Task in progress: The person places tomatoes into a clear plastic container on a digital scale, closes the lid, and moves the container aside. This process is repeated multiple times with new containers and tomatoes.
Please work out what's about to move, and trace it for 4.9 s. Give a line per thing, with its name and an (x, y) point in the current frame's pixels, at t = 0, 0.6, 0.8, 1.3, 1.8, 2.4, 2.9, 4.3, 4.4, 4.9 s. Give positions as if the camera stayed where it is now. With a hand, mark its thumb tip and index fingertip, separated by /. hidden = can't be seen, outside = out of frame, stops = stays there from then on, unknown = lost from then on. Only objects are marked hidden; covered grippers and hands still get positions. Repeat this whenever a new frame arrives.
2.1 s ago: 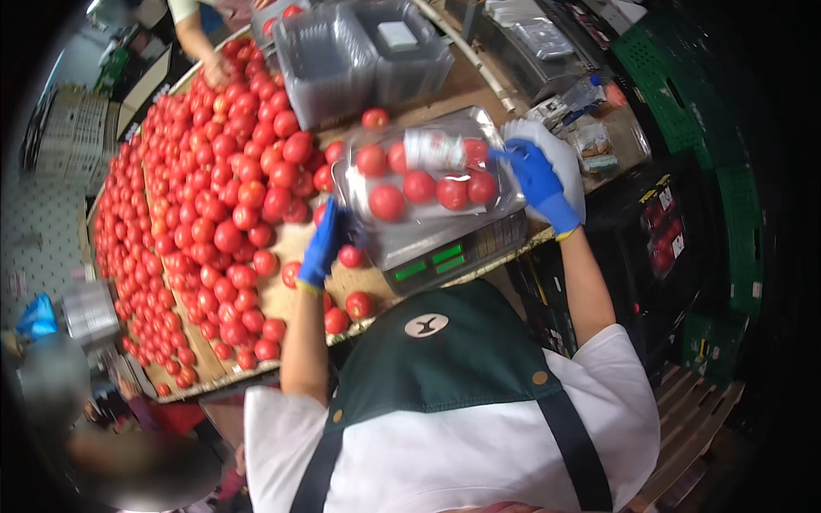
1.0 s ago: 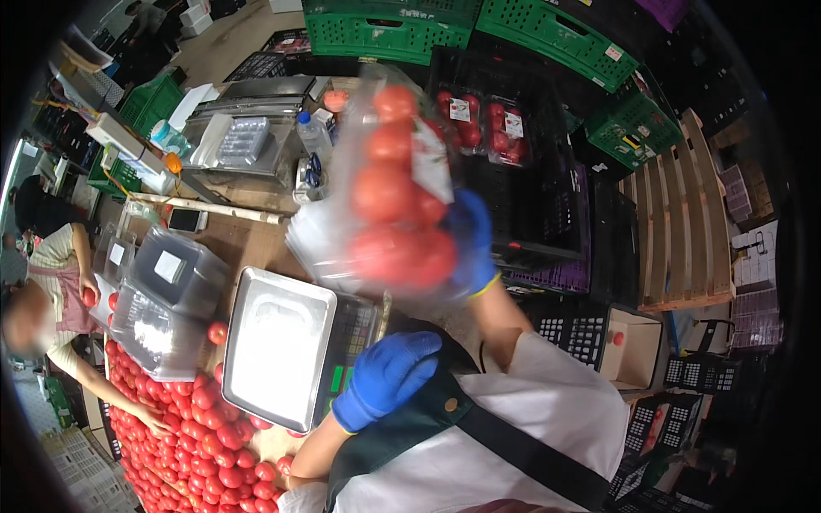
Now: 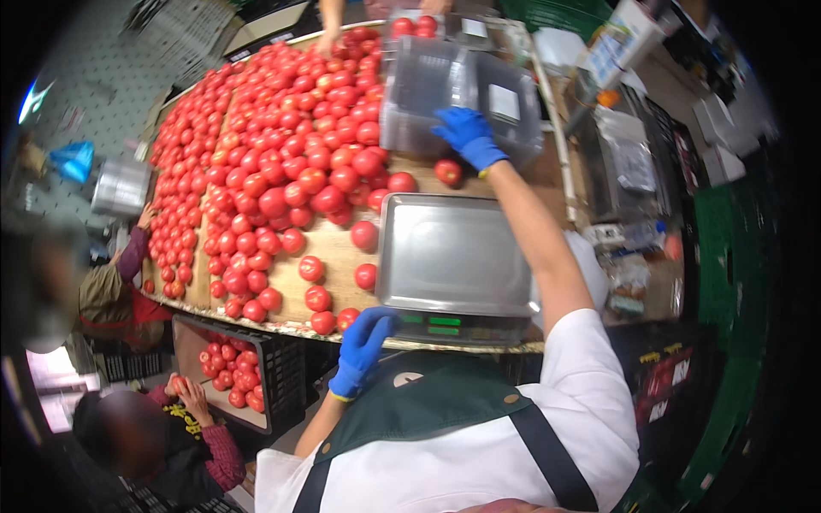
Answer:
clear plastic clamshell container: (455, 96) (456, 126) (473, 236) (475, 253) (466, 238) stops
white foam liner sheet: hidden hidden hidden (573, 288) (456, 238) (427, 241) stops
red tomato: hidden hidden hidden hidden (367, 276) (367, 276) (339, 305) (456, 288) stops
red tomato: hidden hidden hidden hidden (324, 323) (324, 323) (324, 323) (347, 333) (403, 318) (458, 253)
red tomato: hidden hidden hidden hidden hidden (222, 305) (222, 305) (294, 295) (308, 287) (400, 256)
left hand: (388, 323)/(394, 316) (404, 288)/(412, 262) (435, 321)/(443, 299) (432, 325)/(434, 303) (341, 262)/(336, 247) (293, 296)/(295, 290) (378, 324)/(371, 302) (295, 288)/(303, 284) (310, 279)/(322, 270) (420, 257)/(418, 238)
right hand: (437, 128)/(440, 117) (468, 191)/(463, 177) (459, 312)/(456, 300) (564, 295)/(567, 295) (431, 247)/(440, 235) (382, 286)/(382, 271) (331, 320)/(339, 289) (345, 351)/(346, 318) (394, 336)/(407, 299) (462, 269)/(468, 244)

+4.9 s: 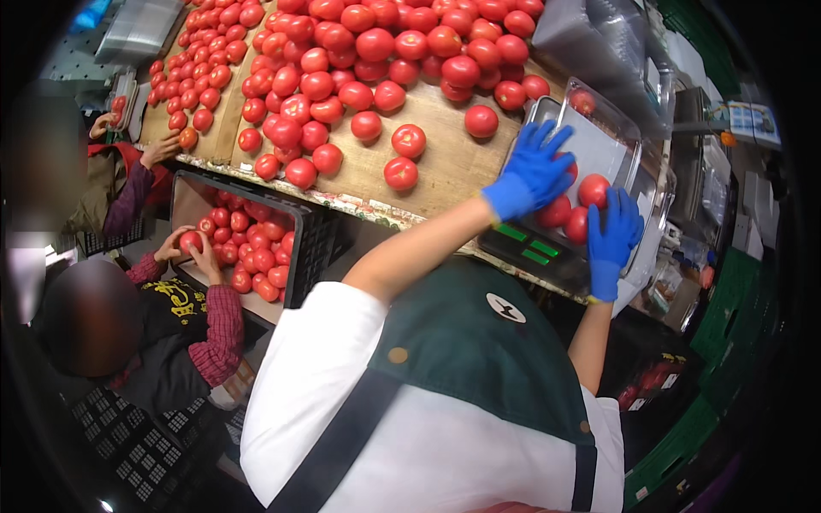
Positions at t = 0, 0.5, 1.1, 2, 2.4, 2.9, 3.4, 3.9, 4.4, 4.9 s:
red tomato: (402, 173) (399, 176) (629, 169) (609, 164) stops
red tomato: (367, 126) (372, 126) (599, 143) (580, 141) stops
red tomato: (408, 141) (408, 141) (408, 141) (403, 112) (440, 160) (456, 185) (624, 145) (613, 130) stops
red tomato: hidden hidden hidden hidden (385, 95) (420, 179) (429, 201) stops
left hand: (563, 178)/(570, 159) (383, 138)/(380, 115) (597, 167)/(608, 131) (347, 131)/(341, 116) (395, 111)/(391, 86) (420, 170)/(418, 158) (412, 168)/(409, 156) (484, 64)/(489, 53) (575, 81)/(574, 73) (490, 79)/(494, 70)
right hand: (591, 210)/(609, 191) (399, 177)/(392, 167) (610, 163)/(638, 174) (394, 123)/(384, 102) (420, 162)/(438, 145) (456, 179)/(455, 163) (598, 134)/(632, 140) (587, 297)/(581, 290) (607, 257)/(596, 247) (606, 247)/(598, 249)

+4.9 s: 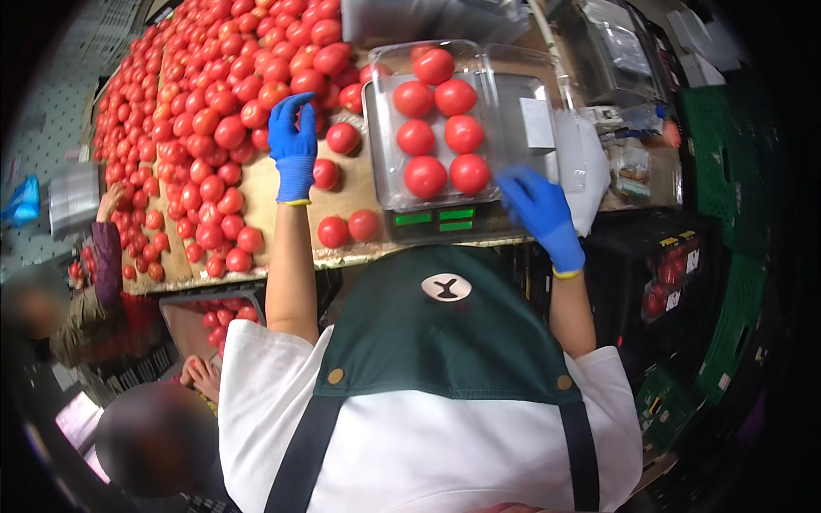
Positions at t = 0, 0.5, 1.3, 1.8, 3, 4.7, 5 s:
clear plastic clamshell container: (464, 124) (464, 124) (464, 124) (464, 124) (592, 132) (680, 306) (680, 306)
clear plastic clamshell container: hidden hidden hidden hidden hidden outside (472, 34)
white foam liner sheet: (439, 126) (439, 126) (439, 126) (439, 126) (575, 138) hidden hidden
red tomato: (470, 173) (470, 173) (470, 173) (470, 173) (643, 179) hidden hidden
red tomato: (464, 133) (464, 133) (464, 133) (464, 133) (599, 162) hidden hidden
red tomato: (455, 97) (455, 97) (455, 97) (455, 97) (562, 146) hidden hidden
red tomato: (413, 100) (413, 100) (413, 100) (413, 100) (580, 90) hidden hidden
red tomato: (432, 67) (432, 67) (432, 67) (432, 67) (543, 89) hidden hidden
red tomato: (363, 226) (363, 226) (427, 182) (433, 172) (617, 118) hidden hidden
left hand: (311, 105)/(310, 94) (330, 216)/(329, 204) (423, 185)/(428, 157) (373, 57)/(368, 45) (508, 183)/(502, 194) (358, 221)/(355, 204) (457, 170)/(479, 128)
right hand: (505, 179)/(503, 186) (417, 149)/(416, 119) (450, 213)/(469, 167) (554, 188)/(542, 186) (629, 197)/(626, 176) outside (468, 98)/(466, 91)

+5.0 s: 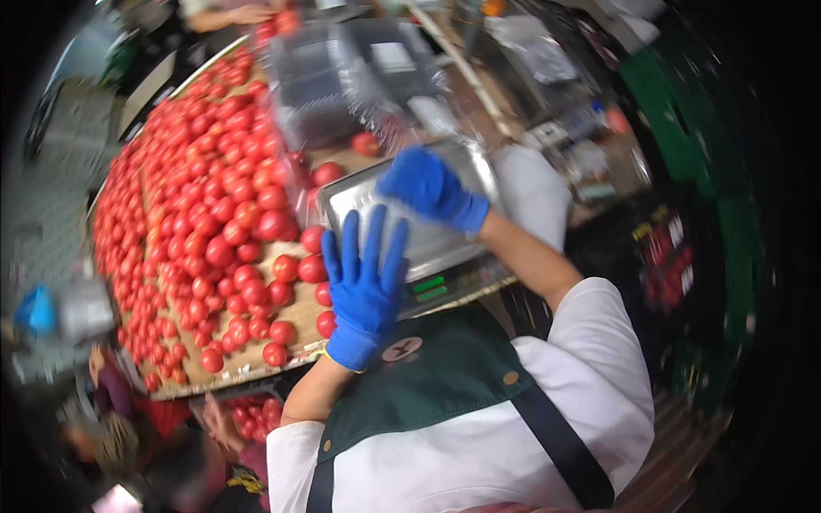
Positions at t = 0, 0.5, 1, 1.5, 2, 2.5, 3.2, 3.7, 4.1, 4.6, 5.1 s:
clear plastic clamshell container: (372, 135) (415, 197) (406, 204) (398, 206) stops
white foam liner sheet: hidden (531, 197) (530, 187) (381, 219) (372, 216) stops
red tomato: hidden hidden hidden (312, 273) (312, 273) (317, 287) (362, 264) (376, 268) stops
red tomato: hidden hidden hidden (325, 298) (339, 290) (345, 295) (405, 235) (413, 251) stops
red tomato: hidden hidden hidden hidden hidden (273, 304) (273, 304) (273, 304) (258, 299) (372, 210) (364, 232)
red tomato: hidden hidden hidden hidden hidden hidden hidden hidden (318, 324) (408, 199) (398, 216)
left hand: (398, 261)/(398, 223) (405, 292)/(401, 267) (363, 271)/(343, 251) (311, 333)/(307, 323) (315, 292)/(298, 279) (330, 292)/(311, 273) (390, 272)/(358, 237) (281, 309)/(266, 299) (251, 293)/(256, 284) (393, 214)/(370, 190) (271, 319)/(260, 305)
right hand: (391, 191)/(386, 186) (523, 212)/(525, 208) (546, 186)/(538, 171) (381, 254)/(379, 228) (345, 302)/(330, 293) (342, 302)/(326, 286) (409, 244)/(396, 210) (303, 313)/(287, 299) (328, 331)/(311, 321) (407, 209)/(399, 178) (294, 325)/(284, 316)

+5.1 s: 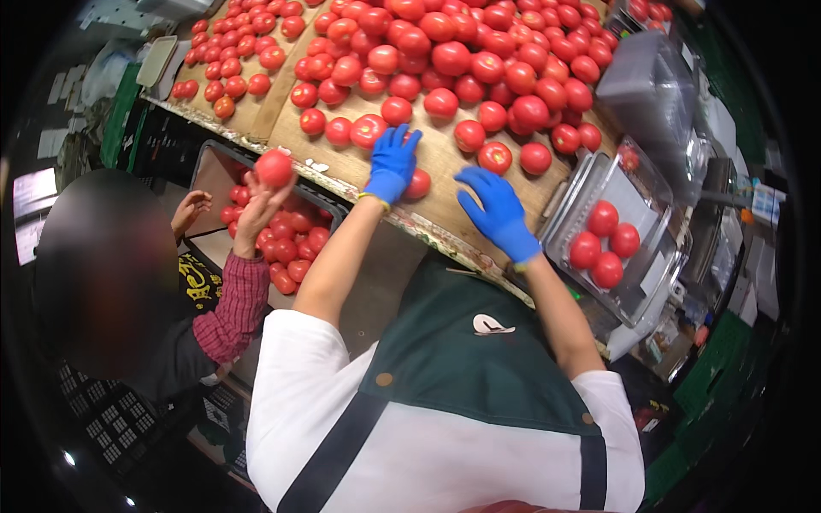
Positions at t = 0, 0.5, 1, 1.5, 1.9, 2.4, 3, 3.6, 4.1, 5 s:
red tomato: hidden hidden (441, 150) (540, 260) (584, 296) (631, 206) stops
red tomato: hidden hidden hidden (375, 85) (405, 48) (607, 182) (612, 189) stops
red tomato: hidden hidden hidden (506, 172) (506, 172) (506, 172) (517, 144) (640, 177) (628, 159) (647, 183)
left hand: (410, 154)/(417, 133) (328, 131)/(321, 124) (334, 103)/(327, 91) (387, 108)/(370, 90) (420, 52)/(398, 38) (616, 195)/(627, 182) (527, 168)/(523, 125) (607, 123)/(616, 108) (611, 195)/(620, 158) (486, 166)/(489, 137)
right hand: (463, 196)/(462, 177) (414, 131)/(408, 118) (436, 163)/(437, 140) (564, 256)/(544, 234) (602, 309)/(576, 269) (618, 207)/(645, 193) (637, 305)/(655, 294) (623, 337)/(633, 326) (618, 164)/(643, 157) (634, 178)/(654, 177)

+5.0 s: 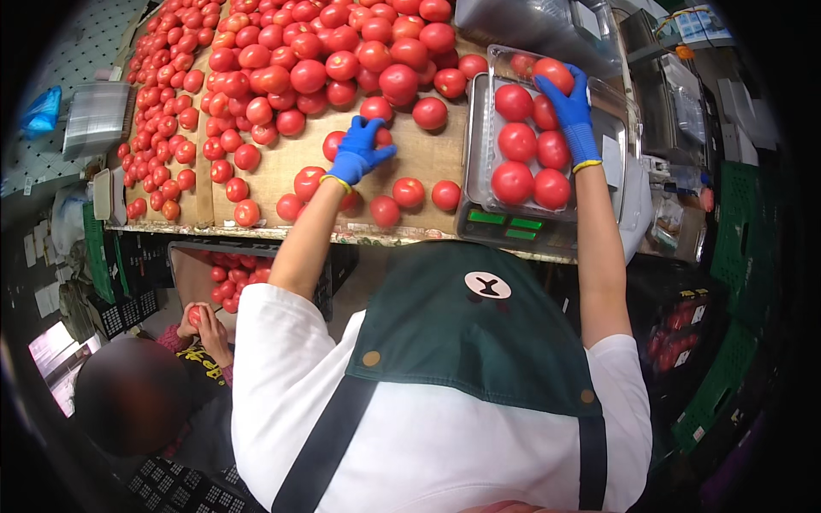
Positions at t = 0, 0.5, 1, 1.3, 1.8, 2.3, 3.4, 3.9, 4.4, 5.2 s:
clear plastic clamshell container: (549, 135) (549, 135) (549, 135) (549, 135) (558, 147) (556, 157) (595, 169) (678, 356) (665, 318) (687, 322)
white foam liner sheet: (534, 139) (534, 139) (534, 139) (534, 139) (553, 152) (548, 160) hidden hidden hidden hidden
red tomato: (512, 182) (512, 182) (512, 182) (512, 182) (609, 159) (596, 153) (618, 153) hidden hidden hidden
red tomato: (550, 189) (550, 189) (550, 189) (550, 189) (592, 193) (584, 190) (604, 189) hidden hidden hidden
red tomato: (516, 141) (516, 141) (516, 141) (516, 141) (577, 134) (563, 133) hidden hidden hidden hidden
red tomato: (553, 149) (553, 149) (553, 149) (553, 149) (559, 171) (552, 175) hidden hidden hidden hidden
red tomato: (548, 113) (548, 113) (548, 113) (548, 113) (528, 156) (520, 165) (533, 166) hidden hidden hidden
red tomato: (513, 103) (513, 103) (513, 103) (513, 103) (540, 119) (529, 123) hidden hidden hidden hidden
red tomato: (553, 77) (565, 82) (537, 77) (537, 77) (510, 125) (501, 135) (511, 139) hidden hidden hidden
red tomato: (376, 136) (457, 116) (464, 134) (428, 59) hidden hidden hidden hidden hidden hidden
left hand: (394, 149)/(384, 122) (472, 133)/(452, 97) (481, 156)/(472, 112) (446, 75)/(443, 58) (456, 118)/(470, 146) (466, 163)/(465, 172) (495, 83)/(507, 78) (632, 280)/(643, 261) (566, 229)/(576, 218) (415, 217)/(422, 203)
right hand: (536, 80)/(561, 67) (556, 82)/(574, 75) (521, 219)/(526, 187) (586, 239)/(574, 227) (621, 196)/(622, 175) (592, 213)/(585, 213) (620, 202)/(620, 192) (654, 385)/(657, 366) (654, 315)/(664, 310) (525, 18)/(524, 20)

